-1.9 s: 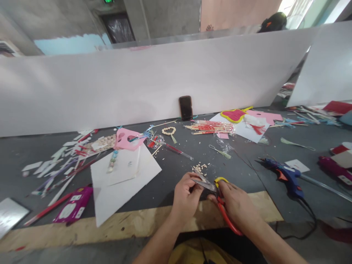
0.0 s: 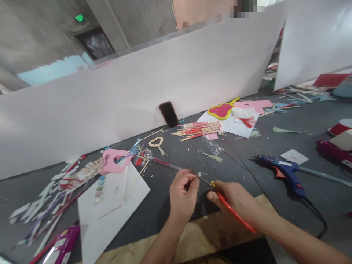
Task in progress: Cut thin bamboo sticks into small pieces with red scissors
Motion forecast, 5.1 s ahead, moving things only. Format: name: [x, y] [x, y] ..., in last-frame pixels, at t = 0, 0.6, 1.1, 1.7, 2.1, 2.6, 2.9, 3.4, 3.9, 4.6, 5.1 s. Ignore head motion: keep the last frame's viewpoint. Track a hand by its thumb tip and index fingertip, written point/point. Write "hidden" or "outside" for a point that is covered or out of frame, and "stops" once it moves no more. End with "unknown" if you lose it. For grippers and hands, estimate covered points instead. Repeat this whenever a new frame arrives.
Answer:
scissors with red and yellow handles: [219, 195] [215, 194] [216, 200] [214, 198] [215, 200] [214, 198] [214, 197] [215, 203] [214, 206] [213, 197] [212, 199]
short thin bamboo stick: [188, 183] [187, 191] [186, 192] [186, 195] [185, 195] [183, 193] [182, 196] [184, 195] [183, 195] [181, 197] [181, 198]
left hand: [197, 177]/[199, 182] [196, 183]/[201, 188] [193, 185]/[198, 192] [194, 189]/[199, 191] [192, 188]/[198, 194] [192, 187]/[194, 188] [192, 189]/[196, 191] [190, 188]/[194, 196] stops
right hand: [207, 194]/[219, 201] [208, 200]/[212, 188] [207, 198]/[214, 196] [211, 205]/[212, 188] [209, 199]/[214, 194] [212, 203]/[212, 189] [212, 204]/[213, 189] [206, 202]/[214, 204] [202, 208]/[218, 217] [209, 205]/[210, 191] [208, 203]/[211, 191]

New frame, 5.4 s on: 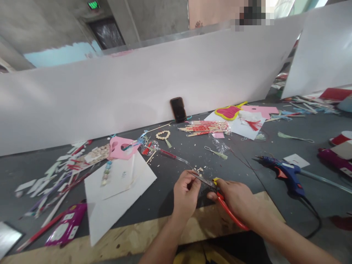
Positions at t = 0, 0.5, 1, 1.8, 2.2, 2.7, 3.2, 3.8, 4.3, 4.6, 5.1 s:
scissors with red and yellow handles: [218, 192] [221, 196] [221, 183] [228, 169] [225, 165] [225, 165] [227, 166] [229, 171] [229, 174] [229, 175] [228, 171]
short thin bamboo stick: [191, 184] [191, 182] [179, 177] [169, 176] [166, 174] [167, 176] stops
left hand: [199, 177]/[201, 186] [198, 176]/[201, 183] [186, 175]/[184, 177] [174, 174]/[174, 175] [169, 171]/[171, 171] [170, 172]/[173, 173] stops
right hand: [211, 190]/[218, 191] [210, 194]/[222, 203] [215, 184]/[223, 178] [228, 158]/[222, 155] [218, 154]/[215, 156] [220, 152]/[217, 152] [230, 173]/[231, 163] [225, 180]/[224, 159] [233, 174]/[228, 164] [219, 162]/[215, 161] [209, 162]/[208, 163]

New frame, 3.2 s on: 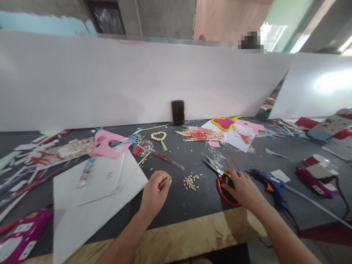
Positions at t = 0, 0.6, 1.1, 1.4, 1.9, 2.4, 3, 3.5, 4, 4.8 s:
scissors with red and yellow handles: [222, 175] [224, 181] [224, 184] [225, 185] [224, 181] [225, 176] stops
short thin bamboo stick: [164, 183] [164, 181] [164, 181] [164, 182] [165, 182] [166, 182] [166, 182] [173, 184] [182, 177] [181, 179]
left hand: [169, 179]/[170, 180] [168, 178]/[170, 180] [168, 179]/[170, 180] [168, 179]/[170, 180] [169, 179]/[171, 180] [169, 180]/[171, 181] [170, 181]/[172, 181] [179, 183]/[183, 182] [193, 175]/[191, 180] [189, 178]/[190, 181]
right hand: [225, 183]/[226, 173] [220, 189]/[221, 169] [229, 184]/[223, 174] [216, 171]/[211, 170] [206, 170]/[204, 171] [214, 178]/[205, 174] [201, 180]/[197, 182] [195, 175]/[194, 179] [196, 174]/[192, 177] [193, 174]/[192, 179]

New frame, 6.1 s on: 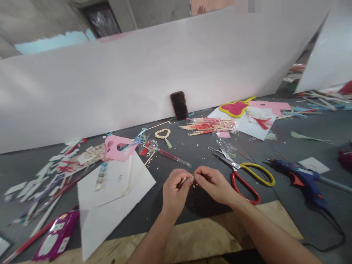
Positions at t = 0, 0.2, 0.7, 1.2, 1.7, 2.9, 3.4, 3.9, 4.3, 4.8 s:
scissors with red and yellow handles: [240, 170] [240, 170] [240, 172] [261, 181] [213, 198] [253, 189] [258, 188] stops
short thin bamboo stick: [182, 182] [182, 181] [180, 177] [181, 177] [183, 180] [187, 182] [184, 179] [189, 178] [194, 180] [198, 178]
left hand: [192, 177]/[193, 179] [190, 177]/[192, 178] [190, 174]/[188, 174] [192, 176]/[189, 176] [198, 184]/[191, 184] [196, 181]/[197, 182] [188, 178]/[193, 177] [192, 178]/[197, 177] [196, 181]/[200, 183] [206, 173]/[209, 176]
right hand: [195, 174]/[196, 181] [202, 170]/[198, 173] [243, 181]/[244, 167] [253, 192]/[253, 165] [214, 206]/[209, 182] [247, 191]/[249, 177] [252, 190]/[252, 178] unknown

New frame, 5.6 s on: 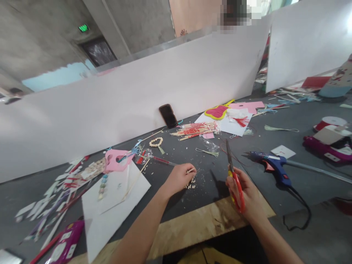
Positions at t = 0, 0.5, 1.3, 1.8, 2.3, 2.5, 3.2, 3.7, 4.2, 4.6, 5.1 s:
scissors with red and yellow handles: [233, 177] [210, 194] [207, 197] [207, 196] [219, 186] [225, 187] [222, 188] [217, 189] [207, 198] [206, 202] [212, 199]
short thin bamboo stick: [190, 171] [175, 179] [175, 186] [175, 185] [175, 183] [172, 180] [176, 177] [179, 175] [173, 181] [173, 183] [170, 184]
left hand: [194, 172]/[196, 174] [184, 179]/[182, 180] [183, 182]/[179, 185] [185, 184]/[180, 185] [184, 180]/[185, 186] [183, 178]/[184, 180] [187, 172]/[190, 175] [184, 173]/[186, 177] [185, 186]/[182, 184] [183, 195]/[179, 180] [183, 188]/[176, 182]
right hand: [227, 177]/[228, 169] [208, 201]/[206, 182] [210, 201]/[203, 184] [211, 200]/[203, 184] [216, 191]/[214, 176] [220, 186]/[222, 173] [217, 188]/[218, 174] [215, 192]/[213, 177] [207, 205]/[202, 187] [208, 207]/[201, 190] [212, 202]/[205, 187]

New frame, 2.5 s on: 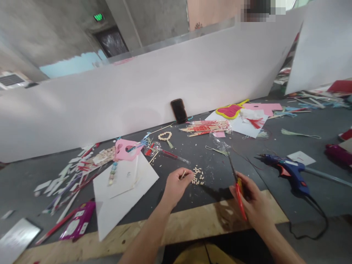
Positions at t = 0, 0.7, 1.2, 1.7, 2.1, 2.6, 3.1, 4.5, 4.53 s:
scissors with red and yellow handles: [238, 188] [233, 188] [229, 189] [218, 196] [218, 200] [224, 198] [218, 201] [233, 194] [233, 194]
left hand: [194, 174]/[194, 176] [197, 168]/[199, 172] [194, 169]/[196, 173] [198, 181]/[194, 179] [195, 190]/[191, 175] [197, 183]/[188, 177] [198, 185]/[187, 176] [187, 169]/[192, 169] [188, 168]/[192, 170]
right hand: [232, 186]/[234, 173] [229, 188]/[230, 174] [227, 192]/[225, 177] [219, 203]/[214, 185] [219, 205]/[212, 188] [223, 201]/[217, 185] [213, 210]/[212, 189] [225, 197]/[228, 181] [225, 197]/[227, 181]

